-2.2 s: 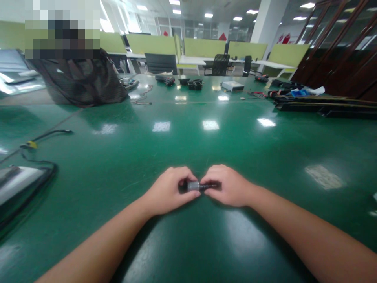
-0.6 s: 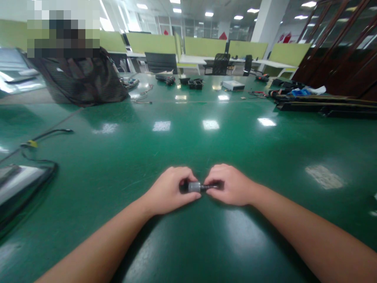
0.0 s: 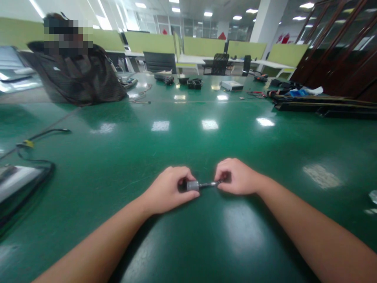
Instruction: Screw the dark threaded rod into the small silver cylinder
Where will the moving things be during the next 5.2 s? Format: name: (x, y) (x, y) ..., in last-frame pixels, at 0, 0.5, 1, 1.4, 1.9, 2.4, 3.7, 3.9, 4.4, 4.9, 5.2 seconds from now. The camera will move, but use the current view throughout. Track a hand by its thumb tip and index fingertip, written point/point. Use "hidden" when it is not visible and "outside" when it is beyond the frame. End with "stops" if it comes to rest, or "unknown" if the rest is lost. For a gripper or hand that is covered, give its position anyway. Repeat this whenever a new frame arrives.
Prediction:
dark threaded rod: (223, 180) (224, 179) (210, 183) (209, 183) (208, 184) (209, 184) (226, 179) (225, 180) (211, 184) stops
right hand: (220, 186)/(218, 185) (221, 186)/(220, 185) (207, 190)/(199, 184) (203, 188)/(202, 186) (203, 189)/(200, 187) (203, 190)/(201, 188) (224, 184)/(223, 184) (220, 187)/(220, 186) (206, 192)/(199, 185) (205, 190)/(201, 187) (201, 191)/(199, 187)

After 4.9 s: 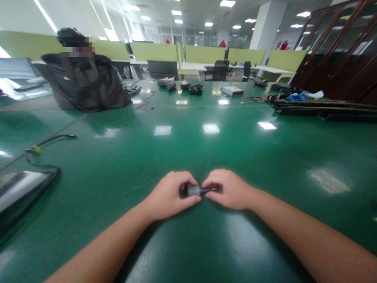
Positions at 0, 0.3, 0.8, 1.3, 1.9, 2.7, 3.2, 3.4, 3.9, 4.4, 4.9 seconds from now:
dark threaded rod: (211, 189) (211, 189) (211, 189) (212, 190) (215, 189) (227, 184) (211, 190) (211, 189) (212, 190) stops
right hand: (207, 195)/(203, 192) (204, 196)/(201, 192) (204, 195)/(202, 193) (207, 195)/(204, 193) (211, 195)/(209, 193) (224, 190)/(222, 189) (206, 196)/(202, 192) (205, 196)/(202, 193) (205, 196)/(202, 193) (207, 196)/(205, 194) (209, 196)/(207, 194)

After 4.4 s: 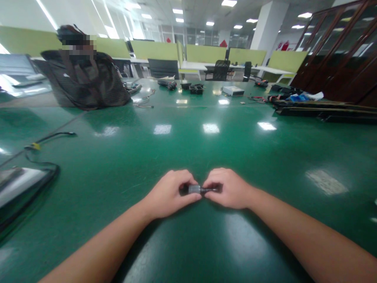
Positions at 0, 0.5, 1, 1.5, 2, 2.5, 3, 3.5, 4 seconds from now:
dark threaded rod: (212, 189) (214, 189) (220, 187) (227, 184) (212, 188) stops
right hand: (207, 195)/(204, 193) (209, 195)/(206, 193) (214, 194)/(216, 193) (222, 191)/(222, 190) (208, 196)/(203, 191) (207, 194)/(203, 191) (205, 195)/(202, 192) (205, 194)/(202, 193) (209, 194)/(206, 193)

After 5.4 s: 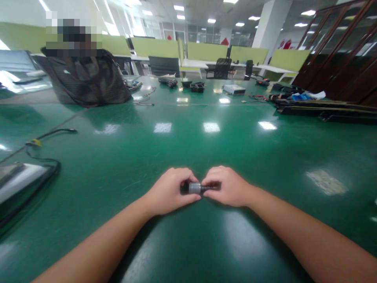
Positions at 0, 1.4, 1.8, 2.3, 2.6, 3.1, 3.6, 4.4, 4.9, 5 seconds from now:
dark threaded rod: (211, 187) (212, 186) (212, 185) (217, 185) (219, 185) (227, 182) (213, 186) stops
right hand: (205, 193)/(202, 190) (207, 191)/(206, 189) (207, 191)/(207, 190) (212, 191)/(212, 189) (214, 191)/(214, 189) (224, 191)/(223, 188) (209, 194)/(205, 189) (205, 192)/(202, 189) stops

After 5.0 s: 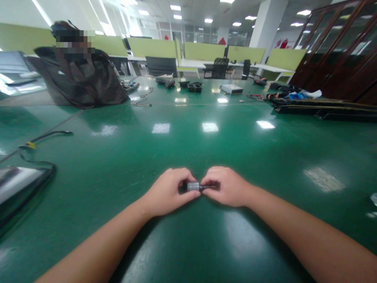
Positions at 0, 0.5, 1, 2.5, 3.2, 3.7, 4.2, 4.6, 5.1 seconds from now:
right hand: (205, 192)/(202, 190) (206, 193)/(204, 191) (207, 193)/(206, 191) (210, 190)/(210, 187) (204, 193)/(201, 190) (203, 193)/(202, 190) (203, 192)/(202, 190) (205, 194)/(204, 191) (211, 192)/(211, 190)

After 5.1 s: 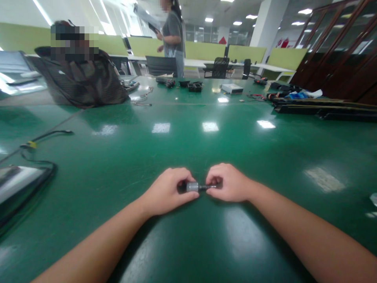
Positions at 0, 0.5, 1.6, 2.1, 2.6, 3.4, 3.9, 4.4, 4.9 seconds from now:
dark threaded rod: (214, 185) (225, 180) (210, 187) (210, 187) (211, 187) (227, 180) (214, 185) (210, 187) (210, 187)
right hand: (210, 191)/(211, 189) (221, 187)/(220, 184) (205, 193)/(201, 190) (203, 193)/(202, 190) (206, 193)/(205, 191) (223, 188)/(223, 185) (208, 193)/(207, 189) (205, 193)/(202, 191) (205, 194)/(202, 190)

